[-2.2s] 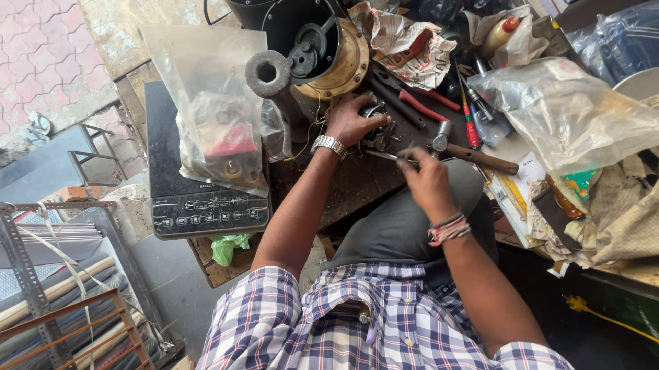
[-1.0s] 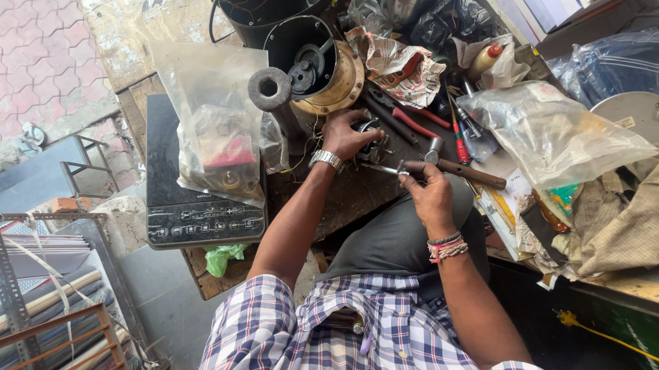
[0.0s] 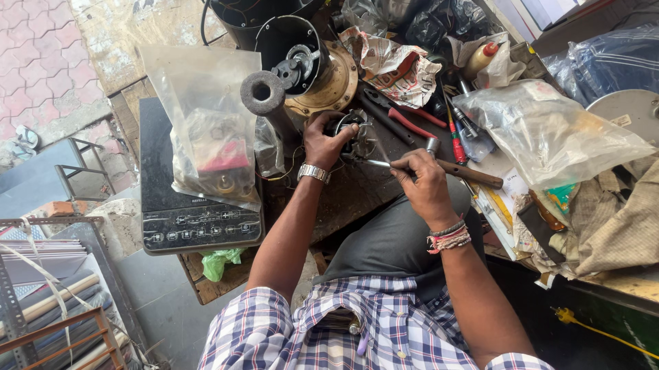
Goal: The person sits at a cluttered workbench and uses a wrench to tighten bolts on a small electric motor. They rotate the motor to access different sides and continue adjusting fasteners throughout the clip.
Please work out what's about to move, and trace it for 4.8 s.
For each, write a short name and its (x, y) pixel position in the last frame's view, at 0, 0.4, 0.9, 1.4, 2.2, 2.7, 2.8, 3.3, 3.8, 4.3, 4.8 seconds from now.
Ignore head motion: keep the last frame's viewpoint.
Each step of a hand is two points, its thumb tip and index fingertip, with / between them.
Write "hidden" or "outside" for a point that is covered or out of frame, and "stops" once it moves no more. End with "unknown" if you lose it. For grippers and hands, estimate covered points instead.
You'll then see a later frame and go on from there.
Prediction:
right hand: (392, 170)/(396, 163) (393, 162)/(397, 164) (395, 158)/(402, 155) (394, 162)/(398, 161) (394, 180)/(398, 179) (393, 163)/(397, 157) stops

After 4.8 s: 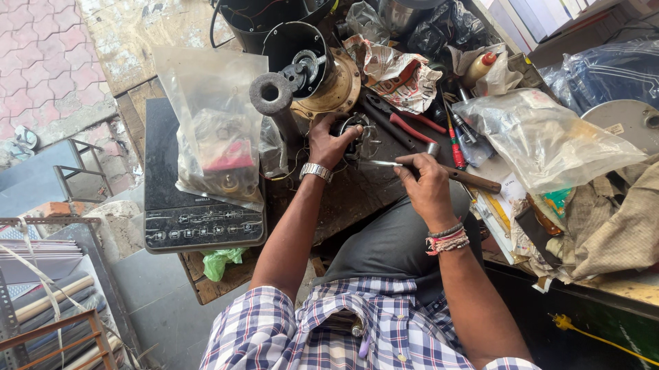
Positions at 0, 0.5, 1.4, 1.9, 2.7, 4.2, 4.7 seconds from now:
T-handle socket wrench: (388, 163) (388, 165) (416, 155) (414, 149) (409, 145) (404, 146) (404, 142)
left hand: (359, 129)/(345, 117) (360, 130)/(346, 117) (374, 141)/(358, 126) (380, 147)/(365, 128) (381, 153)/(367, 131) (381, 147)/(365, 128) (381, 147)/(363, 127)
right hand: (396, 164)/(400, 161) (395, 165)/(402, 162) (429, 160)/(431, 155) (426, 150)/(427, 148) (422, 146)/(420, 146) (413, 151)/(417, 148) (408, 157)/(411, 152)

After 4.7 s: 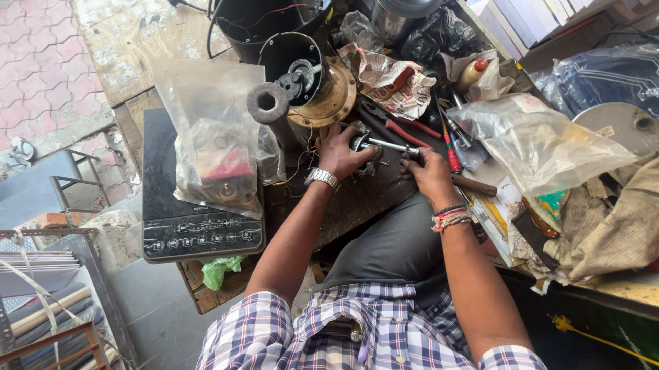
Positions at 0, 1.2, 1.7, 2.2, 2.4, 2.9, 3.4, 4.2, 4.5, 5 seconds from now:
T-handle socket wrench: (398, 148) (398, 152) (400, 153) (394, 151) (396, 153) (397, 154) (391, 149) (413, 137) (425, 132) (425, 132)
right hand: (403, 163)/(406, 158) (410, 163)/(397, 158) (402, 160)/(403, 153) (398, 159)/(402, 136) (400, 158)/(425, 122) (404, 172)/(396, 163) (409, 157)/(399, 148) (411, 140)/(418, 130) (375, 138)/(379, 144) (379, 139)/(380, 133)

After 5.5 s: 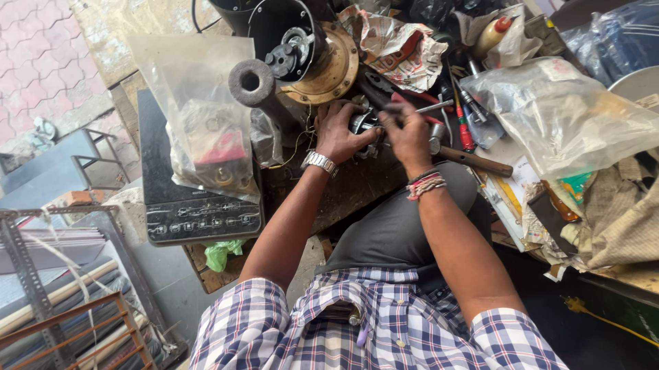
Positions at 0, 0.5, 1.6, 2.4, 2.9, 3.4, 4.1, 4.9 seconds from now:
long thin bolt: hidden hidden (382, 133) (372, 128) (381, 126) (405, 127) (396, 138) (396, 138)
left hand: (377, 133)/(360, 110) (375, 134)/(360, 109) (377, 142)/(361, 114) (375, 145)/(359, 114) (375, 143)/(359, 112) (379, 124)/(362, 104) (378, 121)/(358, 100) (377, 119)/(357, 100)
right hand: (382, 114)/(386, 107) (377, 118)/(380, 120) (388, 121)/(385, 115) (372, 124)/(377, 120) (394, 127)/(400, 127) (417, 130)/(423, 133) (365, 152)/(384, 160) (360, 147)/(360, 151)

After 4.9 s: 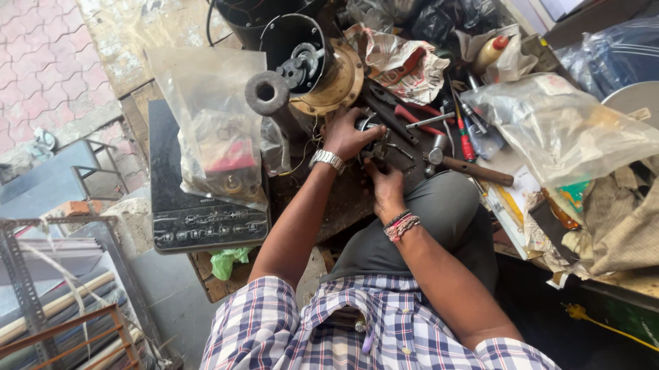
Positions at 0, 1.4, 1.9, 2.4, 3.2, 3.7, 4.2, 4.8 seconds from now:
T-handle socket wrench: (435, 119) (435, 119) (437, 116) (412, 147) (405, 176) (402, 170) stops
right hand: (366, 162)/(366, 166) (431, 141)/(438, 139) (446, 127)/(459, 103) (416, 157)/(416, 142) (414, 179)/(412, 175) (406, 170)/(406, 170) (411, 162)/(407, 168) (411, 173)/(430, 140)

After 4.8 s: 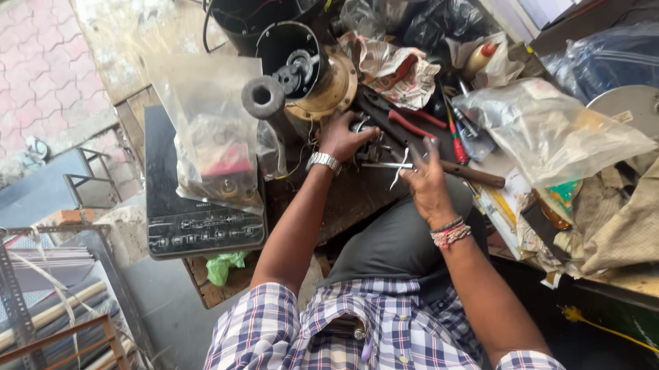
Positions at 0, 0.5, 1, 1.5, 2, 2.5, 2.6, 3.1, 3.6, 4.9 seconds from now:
T-handle socket wrench: (393, 165) (388, 167) (392, 171) (385, 168) (438, 141) (449, 142) stops
left hand: (379, 131)/(359, 116) (379, 133)/(359, 119) (378, 132)/(358, 118) (378, 131)/(359, 118) (379, 130)/(361, 118) (377, 125)/(361, 118) (374, 120)/(359, 119) (348, 168)/(361, 112) stops
right hand: (405, 171)/(424, 137) (400, 172)/(386, 161) (396, 173)/(433, 131) (392, 179)/(385, 163) (441, 156)/(434, 149) (368, 165)/(379, 121) (369, 165)/(376, 121) stops

